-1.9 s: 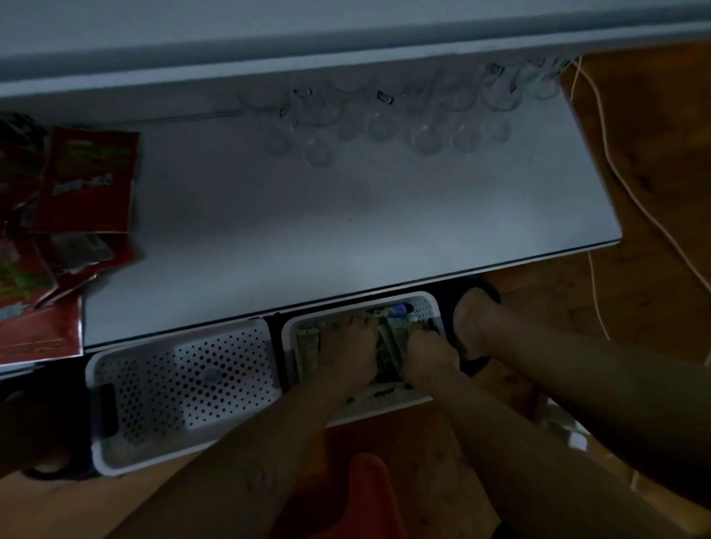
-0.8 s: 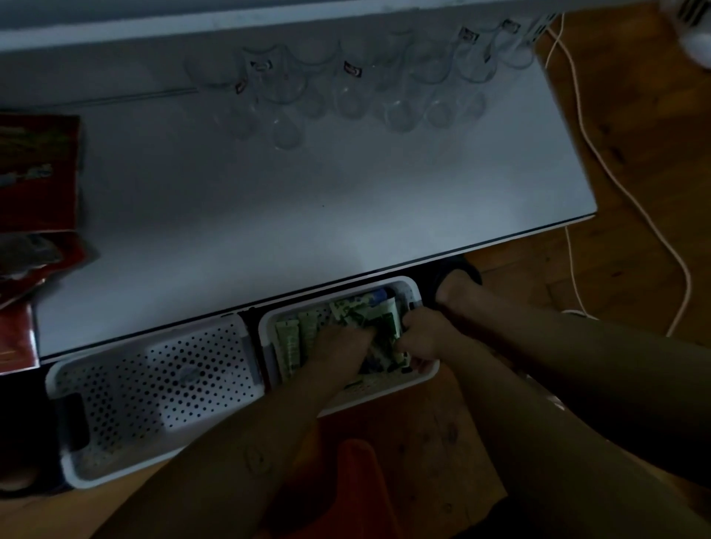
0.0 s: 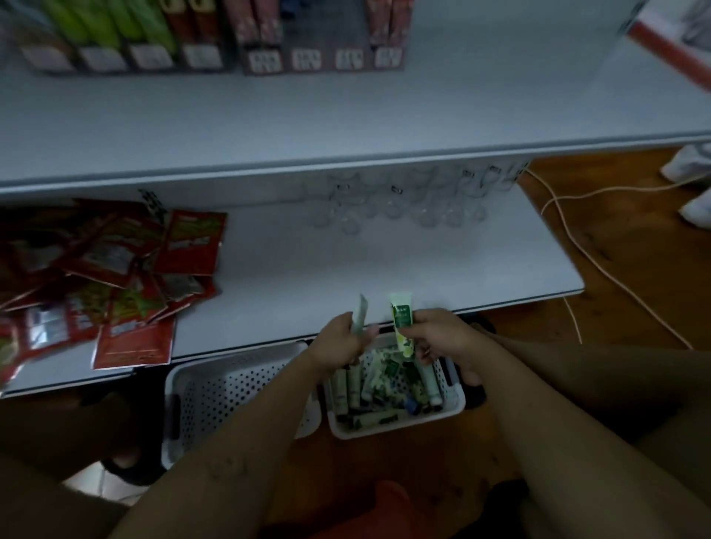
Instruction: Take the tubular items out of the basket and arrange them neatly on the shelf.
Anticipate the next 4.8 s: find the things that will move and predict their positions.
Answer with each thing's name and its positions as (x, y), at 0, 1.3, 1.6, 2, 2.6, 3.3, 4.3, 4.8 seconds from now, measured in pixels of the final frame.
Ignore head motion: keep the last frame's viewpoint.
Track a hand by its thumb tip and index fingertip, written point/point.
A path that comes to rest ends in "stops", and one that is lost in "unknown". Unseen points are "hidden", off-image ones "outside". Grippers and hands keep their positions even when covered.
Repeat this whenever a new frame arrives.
dark green and white tube: (359, 315) outside outside outside outside outside outside outside
dark green and white tube: (402, 325) outside outside outside outside outside outside outside
left hand: (383, 321)/(375, 319) outside outside outside outside outside outside outside
right hand: (399, 331)/(401, 337) outside outside outside outside outside outside outside

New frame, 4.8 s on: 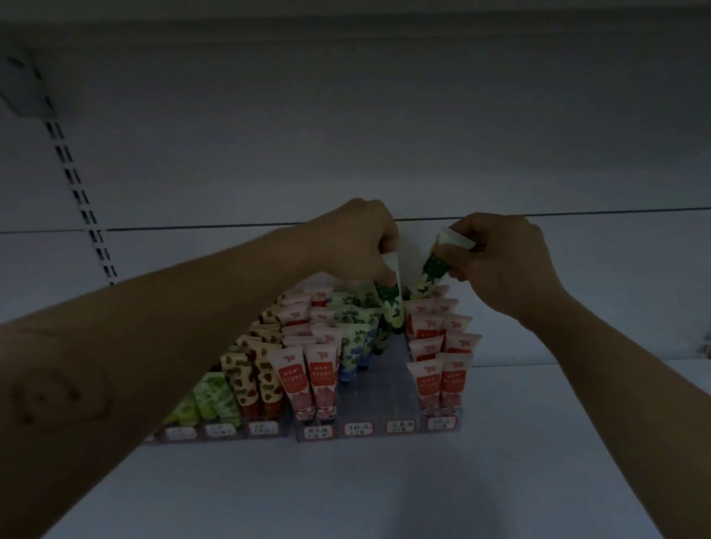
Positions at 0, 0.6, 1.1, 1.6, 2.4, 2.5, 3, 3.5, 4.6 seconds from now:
dark green and white tube: (390, 291) (361, 286) (363, 343) (358, 367) (370, 360) (367, 358) (378, 333) (375, 332) (380, 329)
dark green and white tube: (438, 263) (391, 315) (390, 317) (385, 327) (387, 325) (386, 325) (392, 318) (388, 315) (407, 238)
left hand: (397, 282)/(377, 265) (366, 279)/(358, 264) (372, 331)/(360, 315) (372, 357)/(359, 342) (383, 348)/(377, 328) (382, 351)/(374, 329) (391, 327)/(377, 305) (379, 324)/(371, 310) (369, 267)/(384, 261)
right hand: (437, 243)/(444, 243) (387, 299)/(397, 286) (381, 295)/(390, 287) (385, 300)/(387, 294) (392, 310)/(388, 298) (395, 310)/(388, 299) (393, 305)/(391, 301) (396, 304)/(387, 297) (397, 238)/(418, 233)

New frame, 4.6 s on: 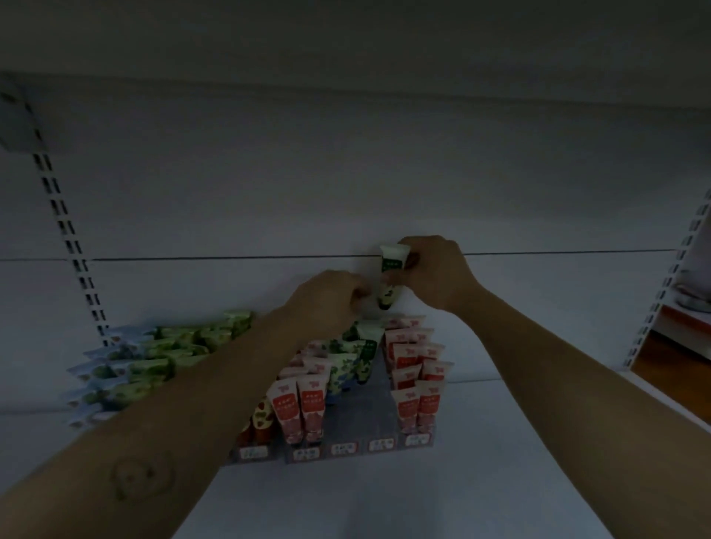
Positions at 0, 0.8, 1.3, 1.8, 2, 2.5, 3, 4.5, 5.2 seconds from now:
dark green and white tube: (390, 275) (374, 310) (372, 312) (369, 315) (373, 315) (371, 319) (378, 320) stops
left hand: (355, 298)/(367, 291) (350, 325)/(362, 327) (347, 325)/(357, 325) (346, 325)/(358, 300) (348, 328)/(368, 298) (378, 306)/(378, 311) (381, 301)/(383, 300) (373, 317)/(361, 325) (381, 301)/(371, 308)
right hand: (381, 275)/(399, 270) (374, 311)/(384, 313) (365, 303)/(378, 313) (367, 316)/(377, 320) (377, 324)/(373, 318) (381, 324)/(388, 323) (399, 317)/(396, 323) (405, 319)/(406, 324) (404, 316)/(401, 316)

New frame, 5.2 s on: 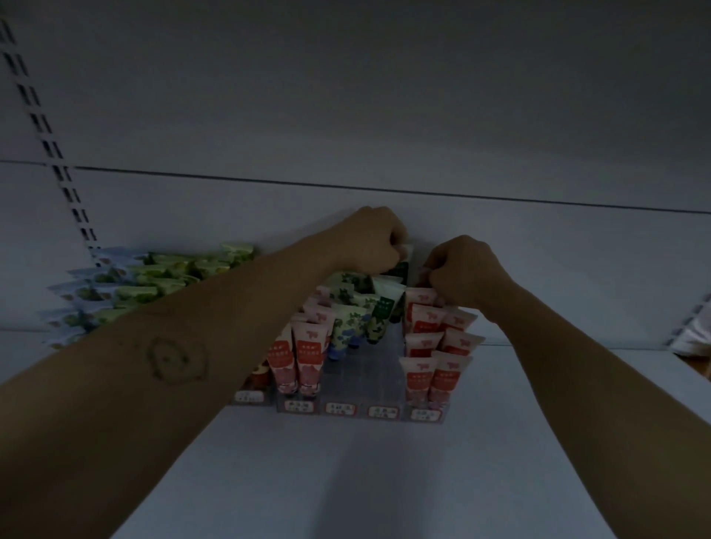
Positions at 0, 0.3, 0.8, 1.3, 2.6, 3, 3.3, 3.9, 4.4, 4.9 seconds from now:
dark green and white tube: (401, 271) (401, 272) (404, 273) (402, 271) (394, 264) (403, 270) (404, 272) (407, 277) (414, 284) (412, 284)
left hand: (404, 247)/(392, 255) (404, 246)/(393, 255) (409, 249)/(401, 257) (405, 246)/(395, 254) (390, 235)/(382, 245) (405, 242)/(391, 249) unknown
right hand: (429, 266)/(424, 267) (428, 268)/(423, 269) (428, 267)/(425, 271) (431, 268)/(429, 277) (426, 266)/(420, 270) (423, 269)/(418, 266) (425, 268)/(420, 265) (425, 273)/(418, 275) (436, 280)/(420, 281) (431, 278)/(425, 287)

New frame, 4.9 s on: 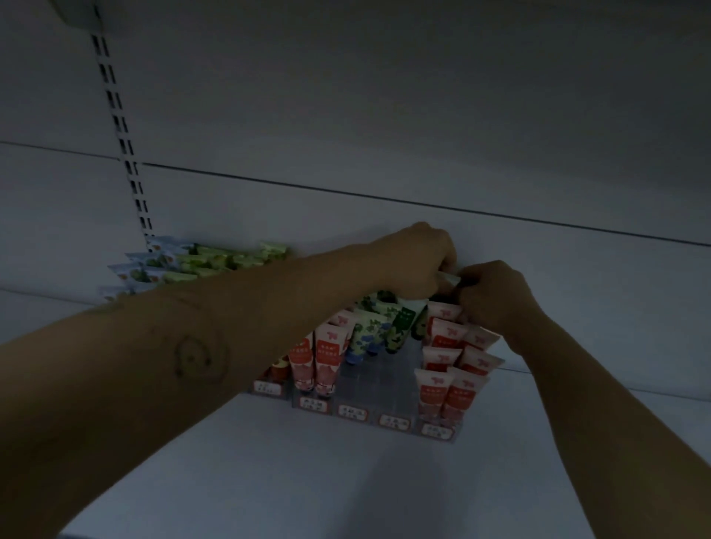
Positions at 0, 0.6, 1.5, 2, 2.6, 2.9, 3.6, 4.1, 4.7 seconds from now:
left hand: (453, 283)/(436, 280) (436, 275)/(428, 273) (441, 288)/(414, 274) (442, 291)/(417, 272) (432, 280)/(421, 274) (439, 289)/(423, 280) (436, 282)/(397, 294) (423, 307)/(410, 293) (427, 313)/(413, 295)
right hand: (456, 294)/(449, 302) (447, 290)/(442, 293) (443, 289)/(447, 286) (443, 293)/(446, 291) (444, 288)/(444, 290) (450, 291)/(446, 298) (422, 284)/(428, 276) (428, 287)/(434, 287) (424, 281)/(437, 285)

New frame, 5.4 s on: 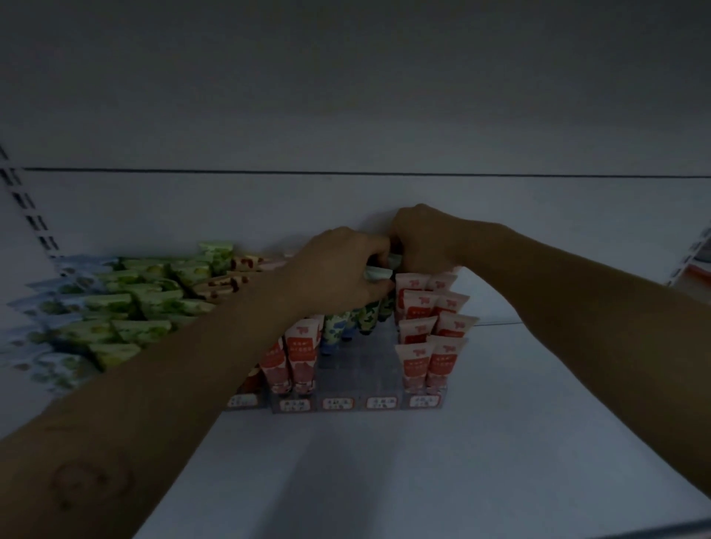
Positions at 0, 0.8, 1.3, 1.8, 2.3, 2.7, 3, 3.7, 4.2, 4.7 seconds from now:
dark green and white tube: (392, 270) (388, 295) (388, 295) hidden hidden hidden hidden hidden hidden hidden
left hand: (391, 284)/(378, 274) (351, 484)/(346, 396) outside outside outside outside outside outside outside outside
right hand: (394, 256)/(412, 260) (412, 484)/(391, 349) outside outside outside outside outside outside outside outside

